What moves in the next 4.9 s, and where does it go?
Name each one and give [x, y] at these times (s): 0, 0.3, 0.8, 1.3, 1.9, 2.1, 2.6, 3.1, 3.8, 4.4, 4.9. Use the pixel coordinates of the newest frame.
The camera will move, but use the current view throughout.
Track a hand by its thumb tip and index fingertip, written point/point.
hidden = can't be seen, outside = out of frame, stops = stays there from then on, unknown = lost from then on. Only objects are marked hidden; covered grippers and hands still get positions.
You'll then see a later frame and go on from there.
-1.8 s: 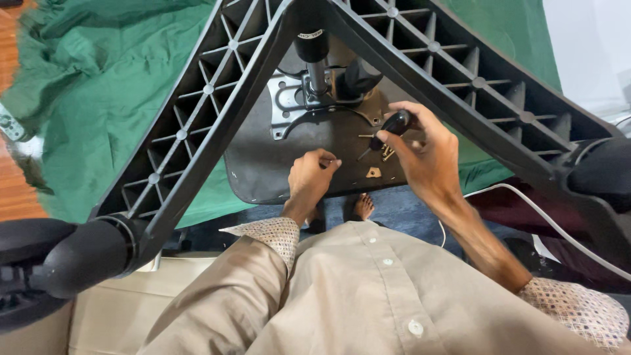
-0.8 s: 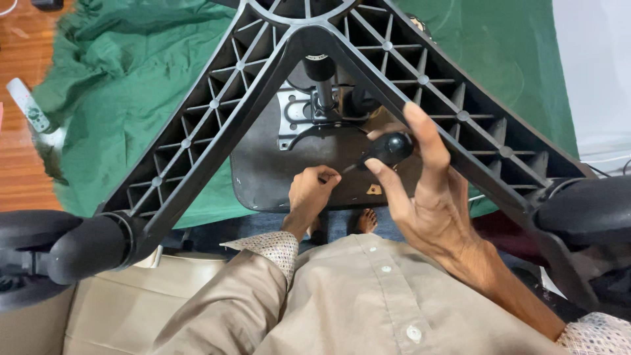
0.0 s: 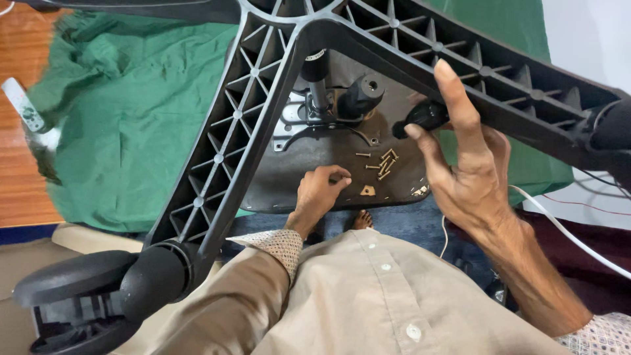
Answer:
black-handled screwdriver: [420, 118] [400, 154] [399, 165] [399, 171] [402, 175] [400, 175] [397, 173] [387, 171] [391, 160] [395, 164] [402, 166]
black star-shaped chair base with casters: [294, 10] [309, 31] stops
brass screw: [343, 180] [354, 184] [362, 190] [365, 189] [369, 187] [368, 187] [368, 187] [367, 187] [362, 187] [358, 187] [363, 188]
left hand: [350, 179]/[348, 174] [357, 185]/[350, 181] [364, 192]/[364, 187] [367, 197]/[363, 189] [368, 193]/[366, 185] [369, 193]/[367, 185] [366, 193]/[366, 184] [376, 191]/[369, 167] [373, 183]/[378, 155] [359, 189]/[355, 182] [367, 192]/[367, 185]
right hand: [411, 134]/[444, 67] [393, 166]/[398, 129] [391, 174]/[400, 153] [391, 181]/[400, 159] [392, 185]/[400, 164] [391, 186]/[398, 163] [391, 185]/[390, 159] [375, 186]/[388, 162] [395, 172]/[397, 146] [397, 176]/[402, 150] [405, 178]/[411, 151]

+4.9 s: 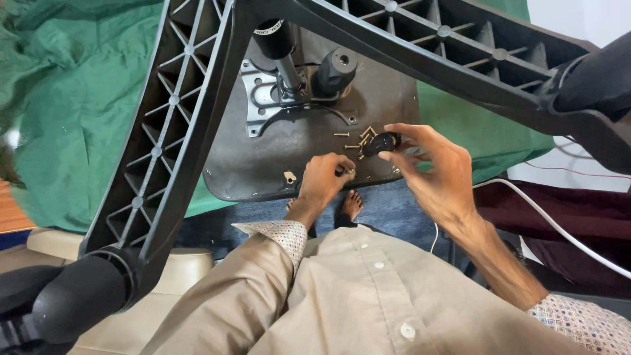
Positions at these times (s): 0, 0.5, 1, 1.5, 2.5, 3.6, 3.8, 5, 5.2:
black-handled screwdriver: [381, 145] [381, 154] [378, 158] [379, 157] [372, 151] [368, 141] [367, 136] [360, 137] [359, 134]
left hand: [354, 175]/[353, 167] [353, 175]/[348, 164] [354, 174]/[351, 163] [353, 175]/[351, 164] [356, 173]/[355, 157] [363, 160]/[358, 144] [358, 155]/[359, 141] [361, 161]/[355, 135] [357, 157]/[354, 134]
right hand: [384, 157]/[389, 127] [385, 167]/[394, 137] [381, 171]/[387, 142] [384, 170]/[389, 139] [360, 162]/[380, 138] [361, 155]/[374, 130] [356, 153]/[363, 120] [354, 150]/[365, 123] [351, 148]/[367, 119]

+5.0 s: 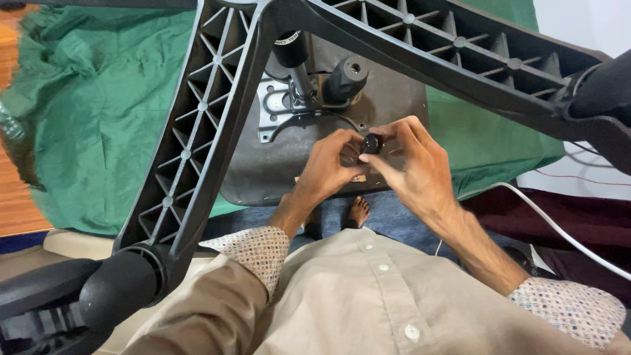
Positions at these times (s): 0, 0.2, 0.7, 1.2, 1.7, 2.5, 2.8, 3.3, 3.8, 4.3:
black-handled screwdriver: [371, 145] [370, 142] [372, 149] [380, 149] [382, 147] [383, 148] [379, 147] [379, 152] stops
left hand: [370, 168]/[365, 143] [366, 164]/[364, 141] [375, 173]/[368, 140] [375, 165]/[382, 142] [372, 166]/[375, 144] [373, 168]/[377, 146] [377, 177]/[372, 143] [373, 172]/[377, 156] [373, 164]/[372, 140] [371, 167]/[373, 148]
right hand: [365, 158]/[377, 131] [362, 156]/[378, 127] [372, 162]/[379, 134] [374, 158]/[368, 130] [368, 157]/[378, 135] [379, 165]/[382, 126] [374, 163]/[385, 137] [380, 165]/[376, 132] [371, 170]/[380, 133] [369, 166]/[387, 139]

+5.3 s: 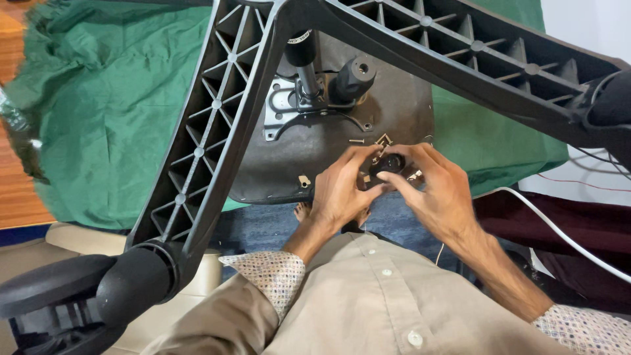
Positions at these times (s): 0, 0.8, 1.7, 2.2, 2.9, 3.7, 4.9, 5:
left hand: [388, 185]/[377, 150] [376, 178]/[379, 155] [387, 182]/[383, 149] [387, 183]/[381, 152] [386, 186]/[382, 153] [380, 179]/[384, 155] stops
right hand: [384, 177]/[392, 150] [374, 178]/[392, 149] [388, 176]/[385, 149] [395, 175]/[387, 146] [388, 178]/[392, 153] [379, 174]/[406, 154] stops

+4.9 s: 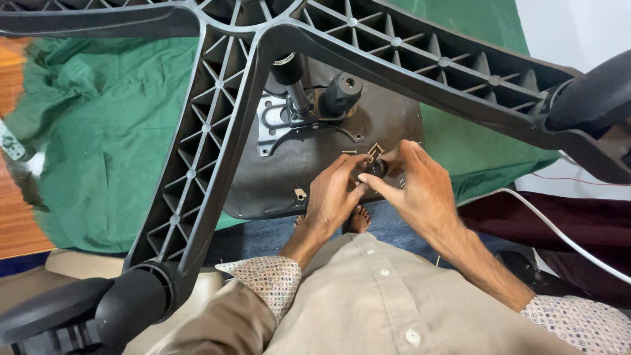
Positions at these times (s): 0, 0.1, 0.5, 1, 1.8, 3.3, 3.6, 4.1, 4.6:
black-handled screwdriver: [376, 169] [377, 170] [379, 169] [376, 174] [383, 173] [387, 189] [379, 192] [378, 191] [385, 193]
left hand: [368, 185]/[367, 155] [367, 183]/[366, 157] [377, 190]/[362, 158] [376, 189]/[368, 159] [360, 181]/[371, 189] [365, 184]/[373, 187] [364, 177]/[378, 190] stops
right hand: [365, 178]/[389, 161] [365, 180]/[391, 159] [373, 181]/[381, 160] [383, 183]/[372, 160] [373, 182]/[394, 165] [377, 196]/[406, 188] [382, 209]/[375, 182] [376, 211]/[370, 178] [374, 204]/[395, 181]

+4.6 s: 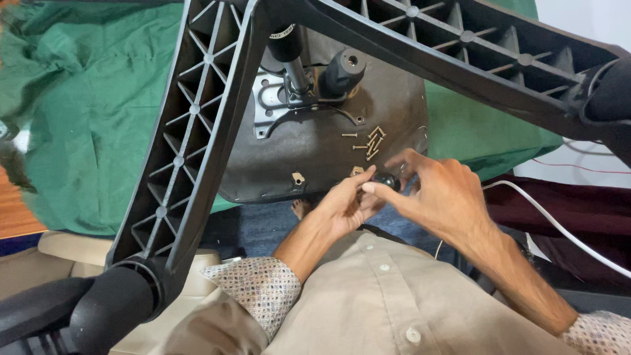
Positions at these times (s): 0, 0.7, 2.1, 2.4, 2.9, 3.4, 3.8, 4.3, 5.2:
black-handled screwdriver: [386, 182] [389, 178] [378, 179] [392, 166] [397, 162] [386, 157] [349, 160] [328, 164] [318, 176]
brass screw: [360, 147] [360, 147] [360, 147] [360, 147] [358, 148] [330, 149] [289, 175] [300, 178] [304, 180]
left hand: [371, 168]/[378, 180] [371, 178]/[371, 174] [367, 162]/[375, 170] [362, 163]/[353, 177] [353, 156]/[347, 142] [331, 151]/[325, 148] [290, 174]/[286, 165] [302, 179]/[300, 172] [305, 181]/[301, 174]
right hand: [375, 193]/[397, 170] [375, 184]/[400, 170] [370, 189]/[393, 177] [385, 173]/[405, 162] [388, 171]/[408, 156] [378, 168]/[396, 148] [346, 174]/[353, 146] [329, 180]/[331, 151] [318, 192]/[320, 162]

